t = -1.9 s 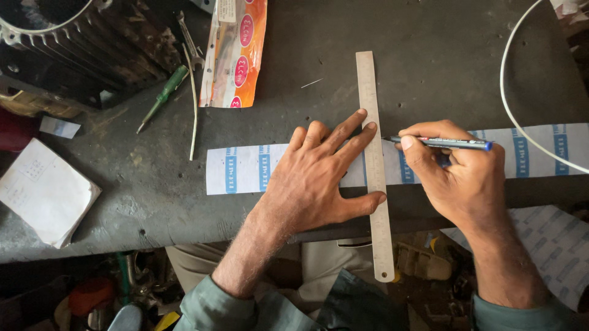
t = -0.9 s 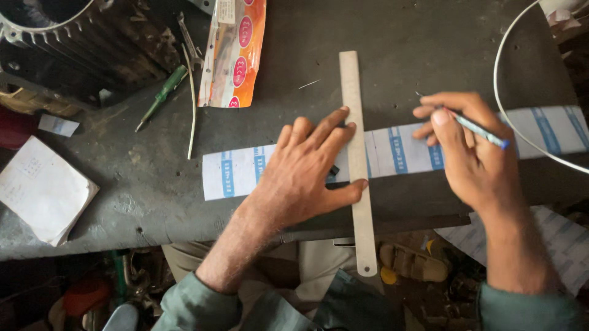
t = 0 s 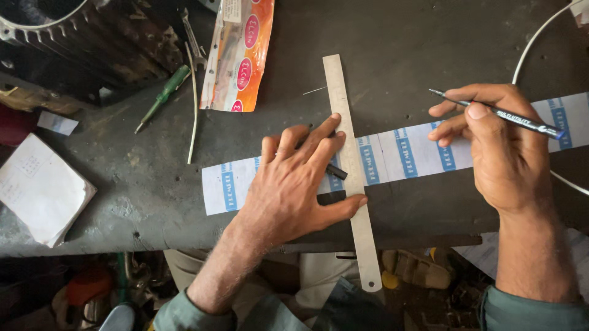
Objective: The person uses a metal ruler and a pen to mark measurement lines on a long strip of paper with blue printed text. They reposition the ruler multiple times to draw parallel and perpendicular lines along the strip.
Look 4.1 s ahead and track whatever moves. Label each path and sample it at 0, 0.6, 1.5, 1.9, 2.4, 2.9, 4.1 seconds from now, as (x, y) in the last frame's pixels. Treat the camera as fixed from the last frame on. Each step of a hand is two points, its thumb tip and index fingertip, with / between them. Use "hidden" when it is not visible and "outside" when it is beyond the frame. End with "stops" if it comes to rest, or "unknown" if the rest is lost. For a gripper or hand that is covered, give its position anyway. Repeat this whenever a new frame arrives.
metal ruler: (352, 173) (355, 172) (356, 173) (356, 173) (355, 172) (354, 172) (340, 178)
marker pen with blue end: (499, 113) (495, 114) (428, 148) (424, 146) (419, 144) (413, 141) (464, 153)
long paper strip with blue print: (399, 154) (376, 165) stops
thin black stick: (335, 170) (335, 170) (335, 170) (335, 170) (335, 170) (335, 170) (323, 177)
left hand: (360, 205)/(335, 139) (370, 206)/(345, 127) (369, 207)/(344, 128) (369, 209)/(344, 128) (368, 207)/(344, 128) (369, 206)/(343, 127) (350, 208)/(330, 131)
right hand: (479, 107)/(457, 107) (473, 108)/(452, 106) (397, 149)/(394, 147) (394, 147)/(393, 146) (390, 145)/(389, 141) (383, 143)/(382, 136) (439, 143)/(435, 129)

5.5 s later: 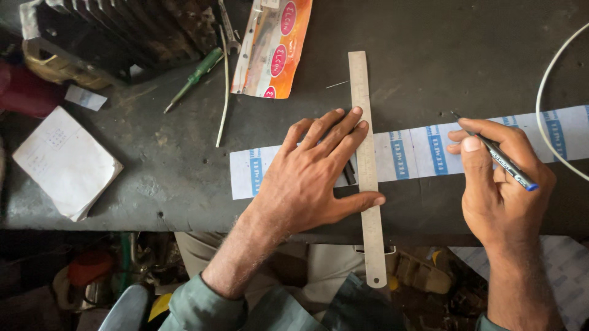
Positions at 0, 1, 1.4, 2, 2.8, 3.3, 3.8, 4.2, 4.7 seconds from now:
marker pen with blue end: (495, 153) (403, 275) (408, 277) (406, 276) (400, 263) (457, 155) (447, 160) (446, 163) (441, 161)
right hand: (471, 141)/(467, 132) (364, 272)/(376, 260) (369, 276)/(380, 263) (365, 275)/(380, 262) (390, 294)/(372, 252) (439, 144)/(422, 133) (421, 152)/(410, 142) (421, 155)/(411, 148) (414, 154)/(407, 151)

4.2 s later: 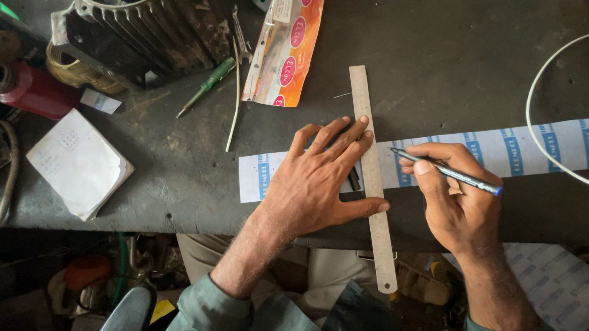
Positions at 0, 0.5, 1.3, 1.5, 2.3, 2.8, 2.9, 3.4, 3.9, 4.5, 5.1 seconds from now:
metal ruler: (372, 179) (373, 179) (372, 178) (371, 179) (371, 180) (369, 183) (363, 183) (352, 190) stops
marker pen with blue end: (446, 171) (442, 168) (430, 157) (426, 155) (439, 196) (395, 272) (388, 275) (377, 287) (374, 294) stops
thin black stick: (353, 177) (353, 177) (353, 177) (353, 177) (353, 177) (352, 177) (348, 175) (340, 177) (332, 176) stops
left hand: (385, 215)/(364, 136) (386, 213)/(364, 136) (384, 213)/(364, 136) (384, 213)/(365, 135) (385, 213)/(363, 135) (380, 213)/(358, 137) (374, 207)/(350, 136) (365, 211)/(345, 132) (369, 215)/(349, 129) stops
right hand: (422, 162)/(413, 156) (416, 162)/(410, 159) (405, 153)/(402, 149) (403, 153)/(401, 147) (406, 191)/(404, 180) (362, 273)/(383, 246) (360, 272)/(378, 249) (343, 279)/(361, 257) (345, 282)/(361, 268) (346, 285)/(364, 272) (350, 284)/(366, 270)

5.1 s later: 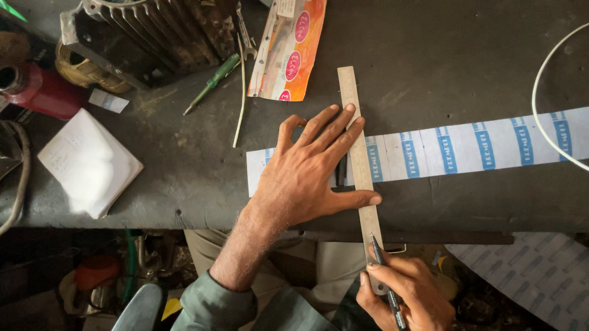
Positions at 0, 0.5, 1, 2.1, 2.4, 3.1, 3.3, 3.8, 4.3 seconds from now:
metal ruler: (363, 180) (363, 179) (361, 181) (361, 181) (361, 181) (360, 184) (361, 185) (345, 189) (345, 187)
marker pen with blue end: (387, 283) (432, 261) (421, 152) (419, 150) (410, 151) (456, 248) (395, 278) (372, 288) (369, 292)
left hand: (378, 208)/(356, 123) (377, 207)/(355, 120) (374, 210)/(351, 119) (374, 211)/(352, 120) (374, 211)/(351, 120) (374, 211)/(350, 121) (358, 194)/(349, 119) (350, 203)/(332, 125) (351, 206)/(334, 126)
right hand: (359, 276)/(376, 261) (410, 243)/(412, 229) (390, 153)/(393, 144) (385, 156)/(390, 146) (381, 153)/(384, 141) (417, 230)/(413, 212) (362, 269)/(379, 242) (341, 278)/(355, 251) (337, 281)/(351, 256)

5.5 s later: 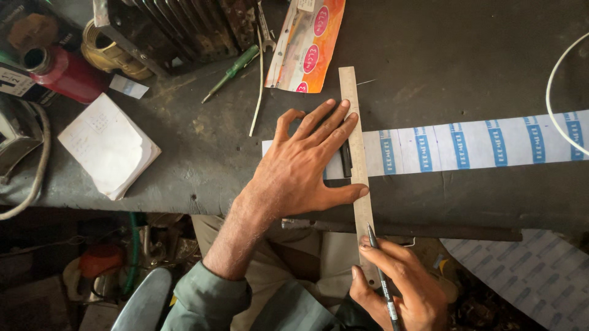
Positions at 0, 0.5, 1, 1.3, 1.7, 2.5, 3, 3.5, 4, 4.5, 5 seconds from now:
marker pen with blue end: (384, 279) (429, 249) (419, 142) (421, 141) (416, 138) (365, 87) (356, 94) (364, 87) (409, 251) (390, 267) (390, 268)
right hand: (352, 270)/(366, 244) (405, 230)/(410, 206) (385, 144)/(386, 134) (385, 145)/(389, 140) (381, 145)/(387, 140) (351, 87)/(342, 81) (344, 93)/(338, 90) (350, 88)/(342, 75) (369, 247)/(386, 216) (350, 261)/(366, 235) (351, 262)/(366, 238)

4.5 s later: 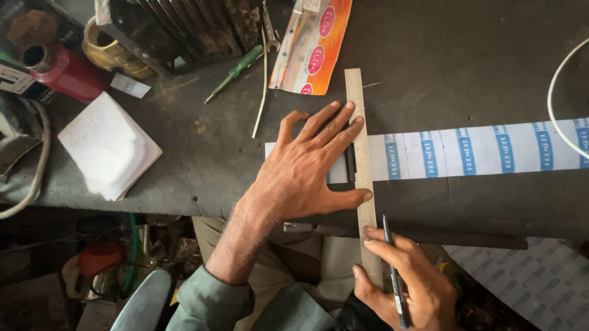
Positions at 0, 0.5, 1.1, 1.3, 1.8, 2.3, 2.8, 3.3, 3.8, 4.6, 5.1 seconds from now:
metal ruler: (364, 180) (365, 180) (364, 181) (363, 181) (364, 181) (366, 181) (365, 184) (363, 182) (363, 182) (345, 187) (339, 186)
marker pen with blue end: (395, 272) (395, 273) (396, 272) (394, 271) (394, 272) (395, 272) (440, 171) (418, 139) (420, 175) (371, 274) (351, 275)
thin black stick: (350, 163) (350, 163) (350, 163) (350, 163) (350, 163) (350, 163) (350, 163) (350, 163) (350, 163) (328, 162) (323, 166)
left hand: (368, 201)/(356, 121) (369, 202)/(357, 121) (369, 202)/(355, 121) (369, 202)/(355, 121) (370, 202)/(356, 121) (369, 201)/(358, 122) (370, 202)/(356, 120) (368, 201)/(354, 121) (367, 203)/(356, 121) (333, 184)/(330, 131) (332, 186)/(331, 125)
right hand: (354, 265)/(371, 239) (355, 266)/(371, 242) (357, 267)/(372, 240) (356, 268)/(371, 240) (356, 266)/(372, 241) (357, 266)/(372, 241) (400, 168)/(400, 152) (384, 143)/(390, 134) (386, 179)/(390, 171) (344, 265)/(356, 237) (328, 262)/(333, 238)

